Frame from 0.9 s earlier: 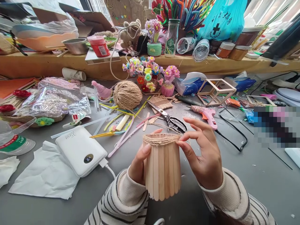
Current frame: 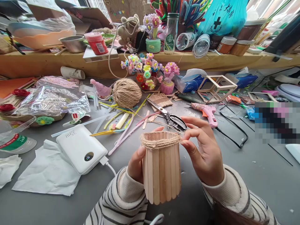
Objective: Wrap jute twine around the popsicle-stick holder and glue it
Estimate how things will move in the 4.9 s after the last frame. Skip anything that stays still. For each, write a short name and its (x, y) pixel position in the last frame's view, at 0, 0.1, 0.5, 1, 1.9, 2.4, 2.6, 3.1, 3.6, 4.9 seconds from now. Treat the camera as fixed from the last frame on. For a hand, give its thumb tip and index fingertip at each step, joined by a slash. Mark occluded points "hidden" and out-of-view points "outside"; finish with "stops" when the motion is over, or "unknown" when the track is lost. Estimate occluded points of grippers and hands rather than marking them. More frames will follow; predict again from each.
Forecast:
popsicle-stick holder: (161, 169) (161, 169) (158, 176) (155, 179) (158, 154) (162, 159) (162, 160) (161, 159) (158, 158) (127, 149)
length of jute twine: (161, 143) (161, 144) (158, 151) (156, 149) (157, 137) (162, 142) (162, 143) (160, 142) (157, 142) (127, 140)
left hand: (146, 142)/(162, 128) (145, 143)/(162, 128) (139, 147)/(167, 129) (138, 143)/(168, 131) (154, 140)/(148, 125) (162, 145)/(153, 127) (162, 146)/(154, 128) (162, 143)/(153, 127) (164, 143)/(154, 126) (124, 139)/(111, 123)
right hand: (182, 140)/(182, 143) (183, 141)/(181, 143) (182, 146)/(180, 147) (181, 145)/(178, 147) (169, 157)/(176, 129) (175, 148)/(167, 137) (175, 147)/(168, 139) (171, 147)/(165, 139) (167, 150)/(162, 141) (170, 129)/(168, 129)

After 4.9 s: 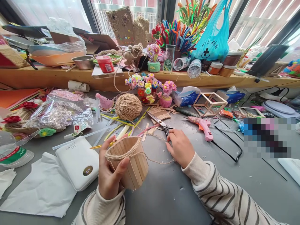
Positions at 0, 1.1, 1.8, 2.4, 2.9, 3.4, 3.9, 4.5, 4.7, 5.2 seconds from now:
popsicle-stick holder: (129, 162) (156, 166) (158, 168) stops
length of jute twine: (128, 154) (154, 150) stops
pink hot glue gun: (202, 125) (204, 124) (195, 141) (193, 143) (193, 143) (194, 144) (195, 145) (196, 145) stops
left hand: (127, 153)/(114, 136) (150, 151)/(145, 138) (149, 150)/(146, 139) (150, 152)/(146, 139) stops
right hand: (169, 142)/(167, 142) (200, 126)/(207, 127) (190, 146)/(199, 150) (189, 148)/(196, 148) (192, 149)/(195, 145) (193, 149)/(196, 144) (194, 151)/(198, 154) (195, 152)/(203, 162) stops

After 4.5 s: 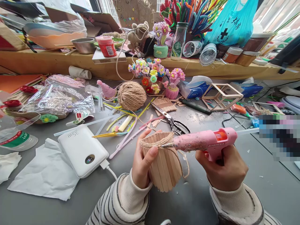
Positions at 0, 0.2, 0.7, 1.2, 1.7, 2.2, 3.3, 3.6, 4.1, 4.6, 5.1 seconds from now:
right hand: (203, 147)/(213, 159) (204, 147)/(213, 160) (204, 146)/(215, 160) (204, 147)/(213, 158) (204, 146)/(213, 157) (207, 146)/(212, 154) (208, 145)/(213, 155) (208, 145)/(215, 157) stops

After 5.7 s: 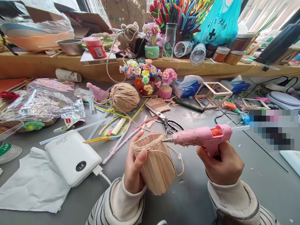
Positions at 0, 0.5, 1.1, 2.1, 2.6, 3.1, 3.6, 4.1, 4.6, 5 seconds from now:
left hand: (144, 147)/(143, 133) (142, 148)/(142, 133) (142, 148)/(143, 133) (141, 149)/(144, 133) (138, 150)/(143, 132) (137, 151)/(144, 132) stops
right hand: (204, 143)/(209, 154) (204, 142)/(208, 152) (204, 142)/(208, 153) (204, 144)/(212, 159) stops

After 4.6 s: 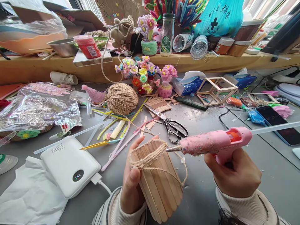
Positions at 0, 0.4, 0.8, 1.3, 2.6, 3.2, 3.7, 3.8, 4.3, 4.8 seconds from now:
popsicle-stick holder: (158, 181) (158, 181) (158, 181) (159, 181) (150, 179) (155, 174) (156, 176) (156, 176) (160, 184) (161, 187)
length of jute twine: (150, 160) (150, 160) (150, 159) (150, 160) (141, 156) (148, 150) (151, 151) (151, 151) (154, 151) (155, 154)
pink hot glue gun: (220, 142) (219, 142) (219, 142) (219, 142) (209, 130) (200, 122) stops
left hand: (135, 163)/(144, 138) (135, 163)/(144, 137) (136, 163)/(144, 138) (134, 164)/(143, 138) (117, 155)/(142, 134) (127, 152)/(141, 133) (133, 153)/(144, 137) (134, 153)/(145, 137) (138, 154)/(150, 137) (137, 156)/(152, 138)
right hand: (209, 148)/(221, 166) (209, 148)/(221, 166) (210, 149)/(220, 165) (211, 149)/(220, 164) (199, 135)/(215, 145) (195, 131)/(198, 125) (182, 169)/(183, 172) (184, 161)/(185, 165) (184, 141)/(186, 144) (186, 146)/(187, 149)

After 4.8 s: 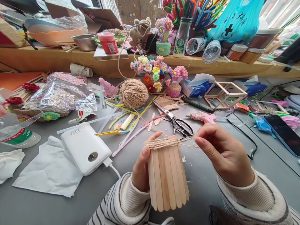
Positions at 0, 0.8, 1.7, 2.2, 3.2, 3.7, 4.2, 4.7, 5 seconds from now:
popsicle-stick holder: (167, 174) (167, 178) (166, 180) (164, 181) (168, 174) stops
length of jute twine: (164, 144) (163, 148) (162, 150) (161, 146) (164, 160) (164, 161) (164, 162) (163, 158) (162, 151)
left hand: (149, 143)/(160, 131) (147, 145)/(163, 132) (143, 147)/(164, 132) (143, 142)/(170, 135) (150, 165)/(158, 132) (151, 165)/(159, 132) (151, 165)/(159, 132) (149, 161)/(160, 132) (143, 151)/(158, 130)
right hand: (195, 139)/(195, 142) (193, 144)/(194, 146) (191, 148)/(192, 151) (190, 150)/(189, 149) (188, 143)/(186, 144) (187, 143)/(184, 146) (187, 143)/(186, 146) (186, 143)/(185, 145) (186, 142)/(182, 142)

